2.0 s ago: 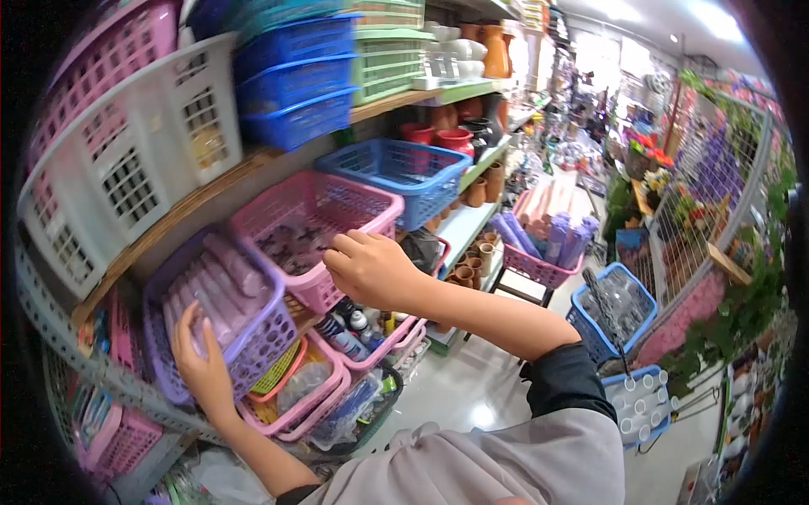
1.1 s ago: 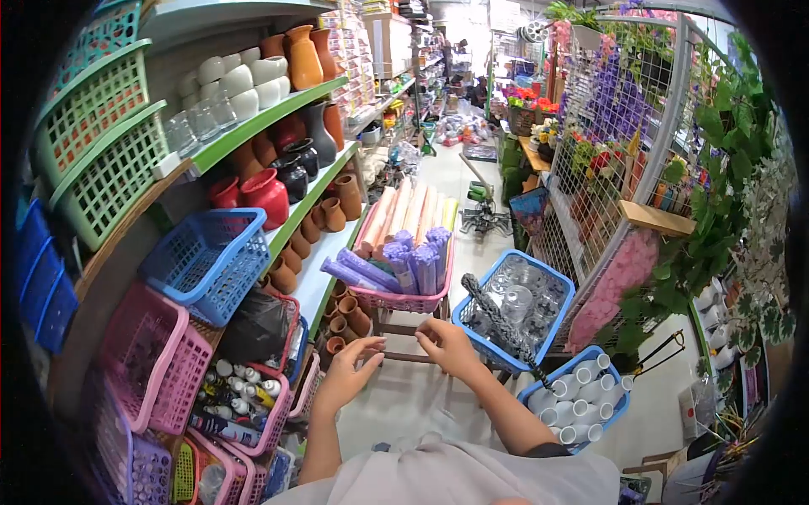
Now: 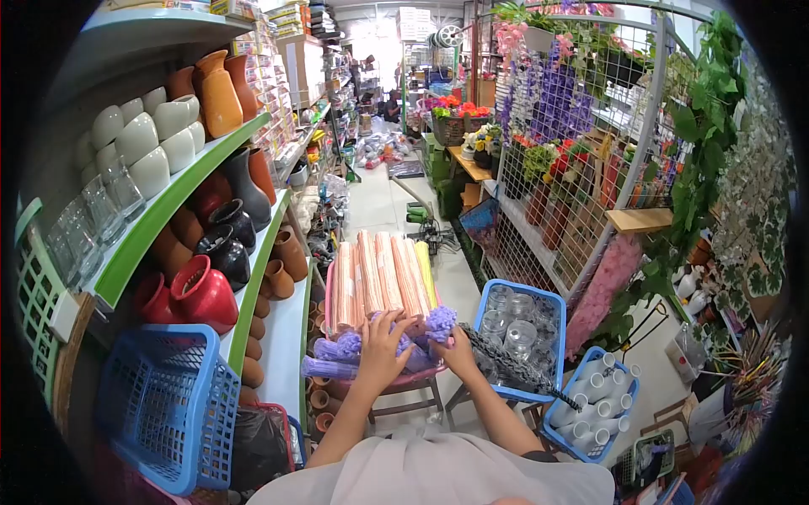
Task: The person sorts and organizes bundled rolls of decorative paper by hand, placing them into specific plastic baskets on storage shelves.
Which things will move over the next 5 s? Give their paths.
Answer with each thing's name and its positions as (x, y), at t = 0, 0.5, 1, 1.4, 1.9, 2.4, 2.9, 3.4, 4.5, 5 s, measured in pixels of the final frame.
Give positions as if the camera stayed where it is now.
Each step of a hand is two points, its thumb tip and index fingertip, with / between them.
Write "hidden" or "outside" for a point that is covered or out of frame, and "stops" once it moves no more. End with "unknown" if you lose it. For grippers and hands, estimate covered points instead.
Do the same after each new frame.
purple wrapped paper bundle: (440, 331) (495, 308) (495, 354) (488, 395) (467, 426) (487, 420) (486, 415) (510, 418) (486, 435) (487, 430)
gray fluffy duster: (506, 361) (506, 361) (506, 361) (511, 371) (505, 389) (502, 463) (525, 445) (579, 372) (539, 408) (559, 389)
left hand: (413, 349)/(411, 321) (441, 347)/(432, 313) (489, 391)/(482, 374) (497, 434)/(485, 410) (461, 446)/(477, 442) (473, 447)/(488, 440) (477, 443)/(494, 442) (497, 439)/(517, 441) (473, 448)/(497, 453) (477, 448)/(498, 447)
right hand: (429, 342)/(442, 327) (485, 309)/(495, 300) (539, 340)/(538, 336) (539, 387)/(548, 373) (549, 431)/(551, 421) (563, 459)/(570, 446) (574, 448)/(582, 436) (590, 426)/(597, 415) (573, 434)/(578, 425) (579, 430)/(584, 419)

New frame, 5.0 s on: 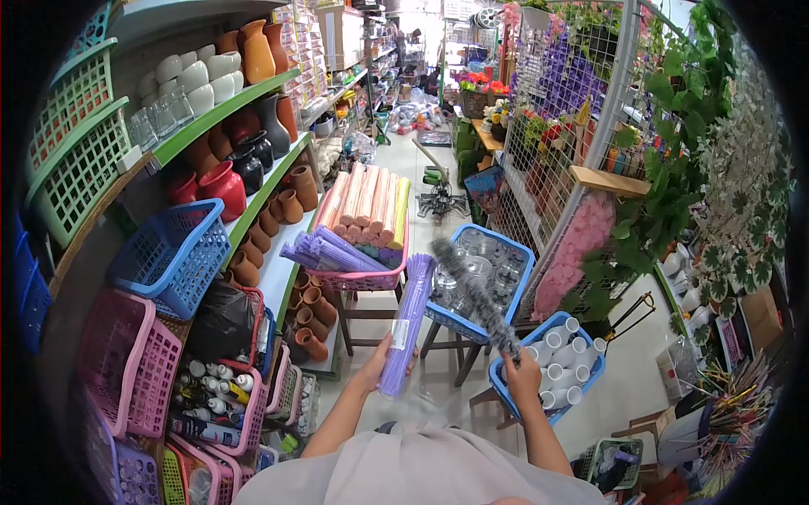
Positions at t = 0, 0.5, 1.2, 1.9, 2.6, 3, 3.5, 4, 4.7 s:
purple wrapped paper bundle: (406, 324) (403, 321) (410, 327) (408, 335) (382, 342) (345, 344) (310, 331) (228, 369) (95, 403)
gray fluffy duster: (478, 300) (433, 350) (472, 305) (466, 311) (468, 271) (455, 275) (462, 286) stops
left hand: (390, 335)/(414, 346) (386, 337)/(407, 346) (395, 337)/(405, 328) (395, 343)/(406, 339) (373, 358)/(372, 342) (337, 363)/(333, 346) (318, 357)/(300, 339) (247, 402)/(229, 381) unknown
right hand: (501, 360)/(511, 353) (490, 372)/(498, 361) (499, 362)/(509, 358) (493, 361)/(503, 358) (480, 317)/(493, 308) (470, 321)/(466, 302) (361, 360)/(355, 354) (277, 411)/(266, 388) (120, 441)/(115, 409)

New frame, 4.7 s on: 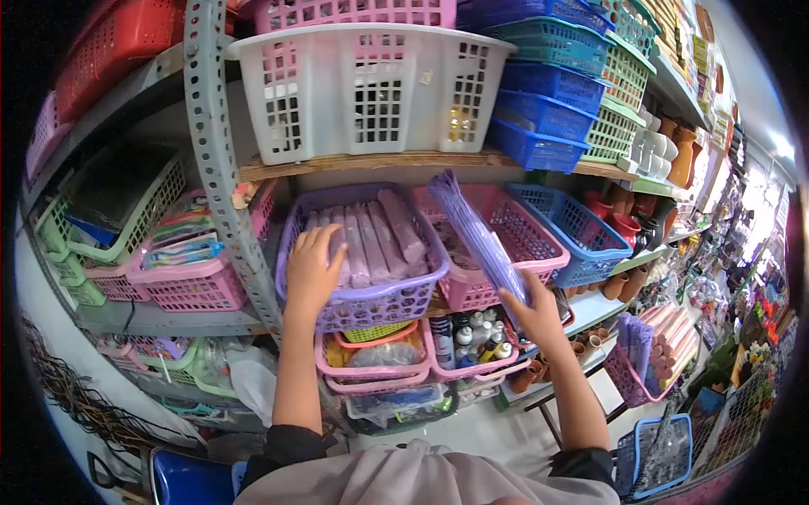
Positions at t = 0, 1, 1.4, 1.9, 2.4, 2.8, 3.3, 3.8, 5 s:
purple wrapped paper bundle: (480, 242) (380, 220) (375, 214) (374, 234) (374, 234) hidden hidden hidden hidden
purple wrapped paper bundle: hidden hidden hidden hidden hidden (647, 358) (647, 358) (647, 353) (686, 393)
left hand: (341, 247)/(337, 231) (352, 259)/(342, 249) (350, 257)/(339, 247) (344, 250)/(337, 237) (557, 316)/(563, 308) (621, 382)/(624, 379) (630, 369)/(631, 360) (648, 363)/(644, 349) (677, 392)/(678, 395)
right hand: (502, 293)/(518, 274) (379, 248)/(386, 240) (369, 246)/(379, 236) (387, 247)/(389, 238) (598, 342)/(602, 336) (643, 409)/(645, 407) (647, 398)/(647, 399) (648, 370)/(657, 364) (645, 464)/(650, 471)

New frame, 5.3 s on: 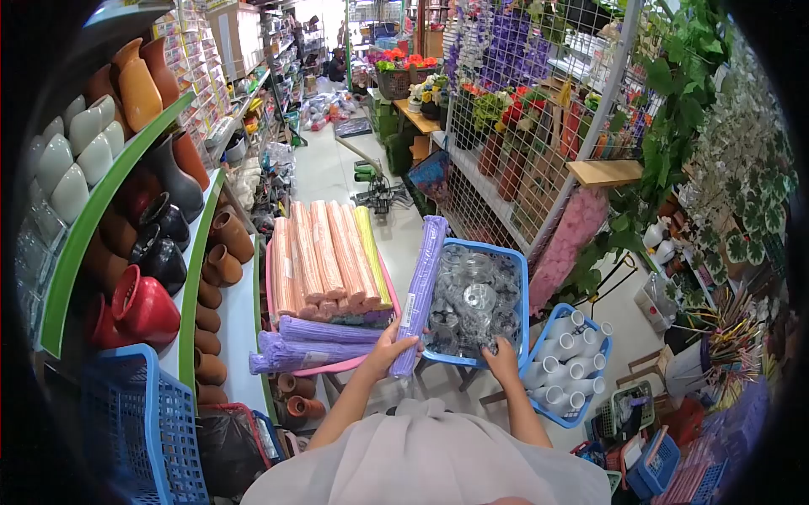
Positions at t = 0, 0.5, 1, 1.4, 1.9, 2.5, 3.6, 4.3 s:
purple wrapped paper bundle: (418, 297) (420, 291) (422, 294) (410, 297) (424, 296) (426, 309) (450, 330) (440, 345)
gray fluffy duster: (478, 309) (399, 339) (412, 348) (404, 355) (415, 338) (480, 266) (505, 270) (447, 400)
left hand: (415, 335)/(418, 317) (394, 308)/(416, 309) (398, 314)/(420, 321) (389, 316)/(407, 314) (398, 320)/(415, 329) (402, 322)/(424, 322) (440, 352)/(438, 340) (434, 372)/(432, 360)
right hand: (484, 349)/(495, 337) (473, 363)/(481, 344) (486, 366)/(494, 346) (480, 363)/(491, 348) (479, 371)/(488, 356) (502, 336)/(515, 328) (529, 342)/(538, 337) (519, 392)/(526, 376)

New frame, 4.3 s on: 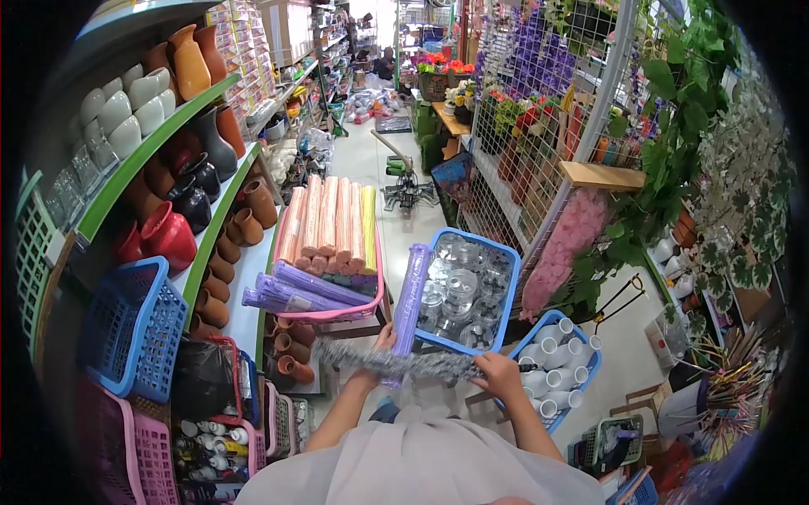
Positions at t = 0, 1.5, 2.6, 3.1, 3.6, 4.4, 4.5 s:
purple wrapped paper bundle: (407, 312) (377, 345) (261, 477) outside hidden hidden hidden
gray fluffy duster: (402, 364) (433, 294) (434, 346) stops
left hand: (392, 331)/(398, 324) (360, 364)/(363, 350) outside/(254, 490) outside unknown
right hand: (473, 372)/(481, 357) (460, 334)/(468, 317) (252, 439)/(243, 412) outside unknown

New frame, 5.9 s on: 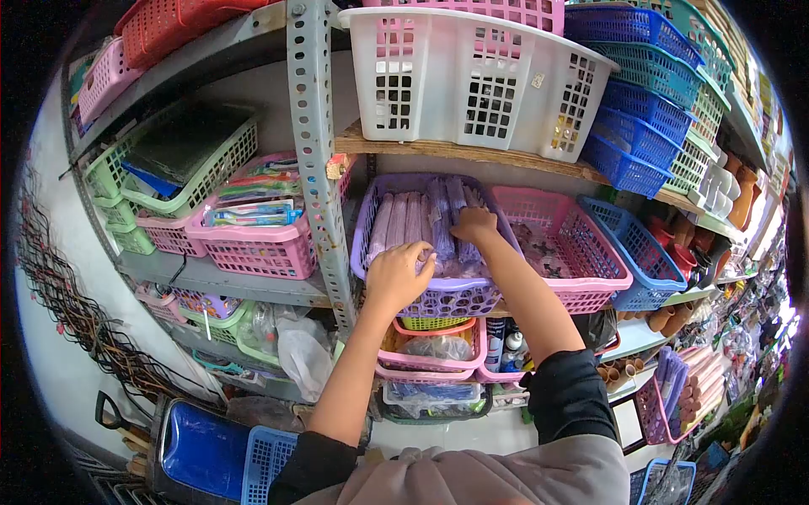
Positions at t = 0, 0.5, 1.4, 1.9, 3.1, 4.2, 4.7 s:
purple wrapped paper bundle: (461, 221) (462, 224) (463, 223) (462, 222) (540, 250) hidden hidden
left hand: (429, 260)/(428, 250) (431, 259)/(427, 251) (430, 260)/(427, 251) (431, 260)/(428, 251) (615, 348)/(622, 345) (666, 413)/(669, 410) (684, 386)/(684, 387)
right hand: (450, 232)/(465, 218) (454, 227)/(468, 201) (453, 227)/(462, 215) (449, 222)/(458, 210) (631, 391)/(634, 386) (668, 437)/(665, 438) (680, 395)/(686, 392)

